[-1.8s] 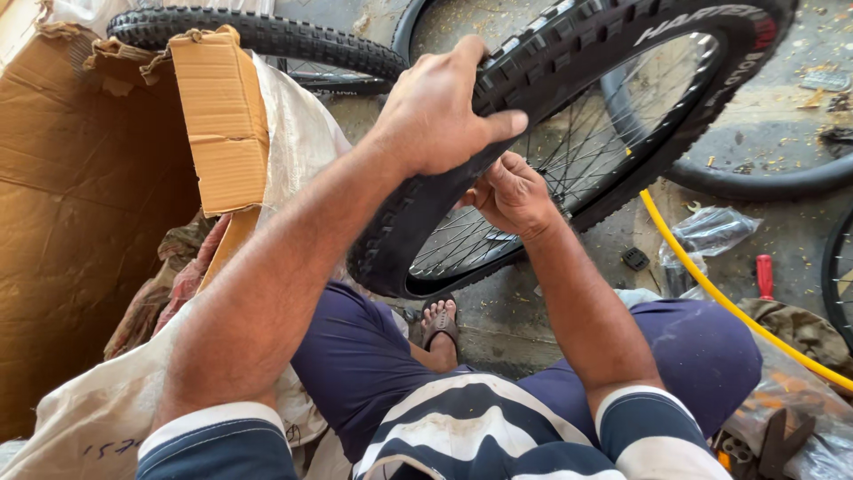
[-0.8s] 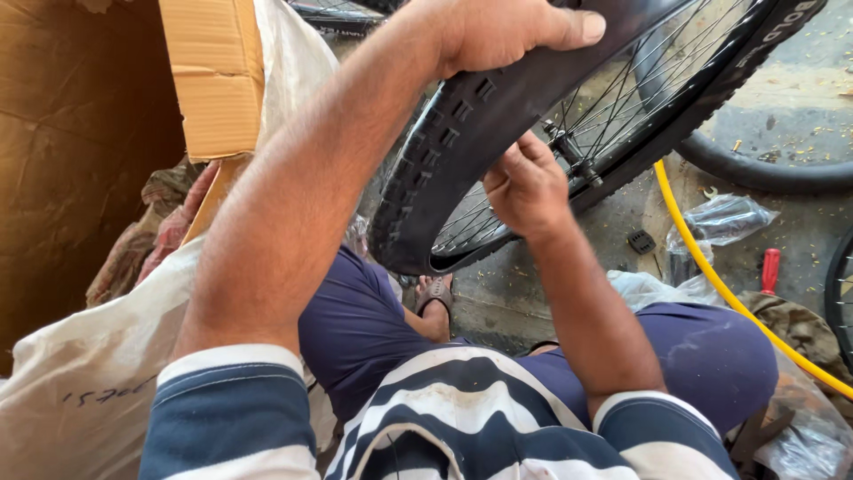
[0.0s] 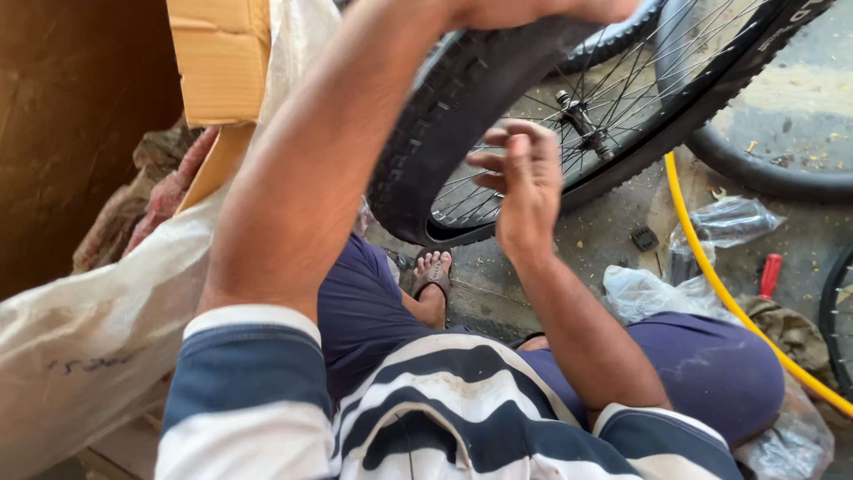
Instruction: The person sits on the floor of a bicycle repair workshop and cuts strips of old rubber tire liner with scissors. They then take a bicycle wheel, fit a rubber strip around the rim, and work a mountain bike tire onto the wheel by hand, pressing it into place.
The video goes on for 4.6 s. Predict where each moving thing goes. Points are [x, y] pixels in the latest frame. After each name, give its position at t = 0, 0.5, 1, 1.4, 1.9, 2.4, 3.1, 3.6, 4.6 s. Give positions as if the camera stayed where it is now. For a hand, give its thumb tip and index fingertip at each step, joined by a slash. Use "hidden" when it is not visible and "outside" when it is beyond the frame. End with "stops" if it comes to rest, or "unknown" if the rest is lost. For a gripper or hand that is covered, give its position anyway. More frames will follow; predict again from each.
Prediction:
spoked bicycle wheel with knobby Hartex tire: [573, 107] [547, 113] [549, 114] [547, 133] [631, 160] [656, 206] [643, 162] [657, 186] [655, 179]
left hand: [581, 34]/[549, 38] [513, 45]/[494, 63] [526, 83]/[499, 62] [557, 97]/[552, 19] [559, 284]/[635, 199] [593, 364]/[634, 255] [585, 204]/[624, 206] [626, 248]/[640, 231] [693, 177]/[685, 170]
right hand: [521, 137]/[512, 117] [455, 150]/[446, 117] [479, 150]/[486, 103] [518, 163]/[514, 125] [622, 288]/[708, 199] [665, 333]/[720, 272] [621, 269]/[701, 191] [678, 326]/[689, 274] [635, 326]/[668, 264]

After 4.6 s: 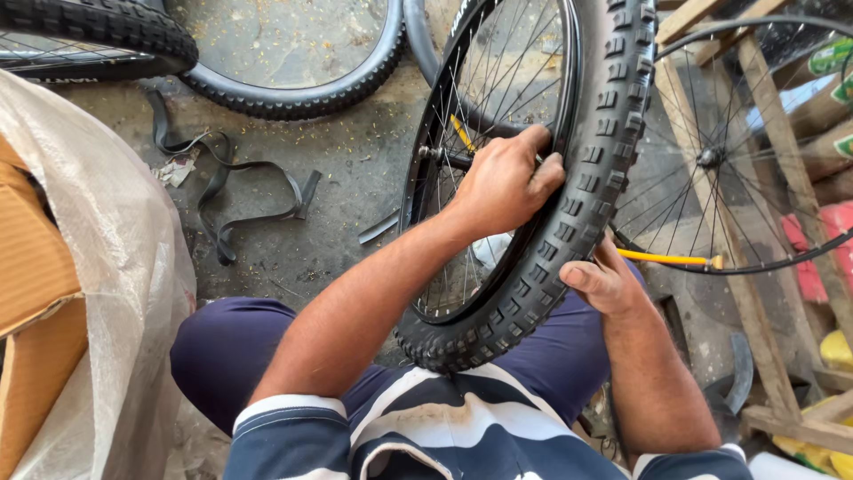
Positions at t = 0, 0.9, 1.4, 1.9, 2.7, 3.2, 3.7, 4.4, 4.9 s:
spoked bicycle wheel with knobby Hartex tire: [526, 167] [441, 181] [388, 154] [387, 145] [382, 160] stops
inflated dark grey inner tube: [480, 123] [480, 123] [480, 123] [480, 123] [480, 123] [588, 101] [537, 163] [433, 287] [429, 291]
left hand: [559, 157]/[544, 154] [489, 142]/[465, 97] [366, 112]/[383, 104] [358, 258]/[370, 260] [381, 280]/[372, 246] [372, 280]/[361, 258] [393, 254]/[380, 237] [371, 223]/[351, 208] [366, 225]/[345, 212]
right hand: [570, 273]/[554, 220] [427, 310]/[440, 234] [453, 285]/[474, 231] [486, 221]/[484, 220] [527, 135]/[521, 121] [551, 99]/[555, 97] unknown

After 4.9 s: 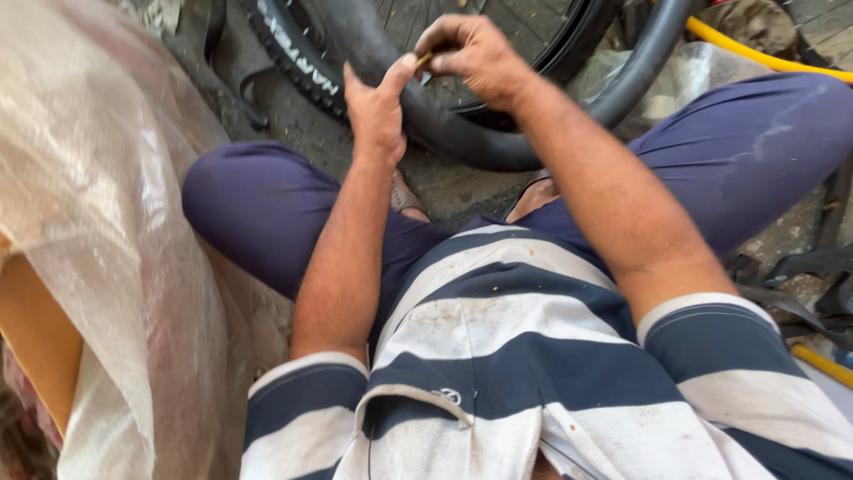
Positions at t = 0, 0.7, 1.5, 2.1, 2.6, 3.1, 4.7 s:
inflated dark grey inner tube: [500, 149] [389, 19] [363, 19] outside outside [348, 115] [347, 66]
left hand: [409, 61]/[378, 42] [389, 73]/[368, 49] [367, 82]/[350, 58] [383, 99]/[366, 74] [379, 95]/[364, 89] [290, 50]/[272, 56] [372, 107]/[352, 106]
right hand: [427, 58]/[417, 51] [401, 52]/[397, 68] [399, 44]/[394, 33] [672, 107]/[670, 102] [606, 148]/[606, 144] [648, 187]/[651, 185] [738, 303]/[744, 306]

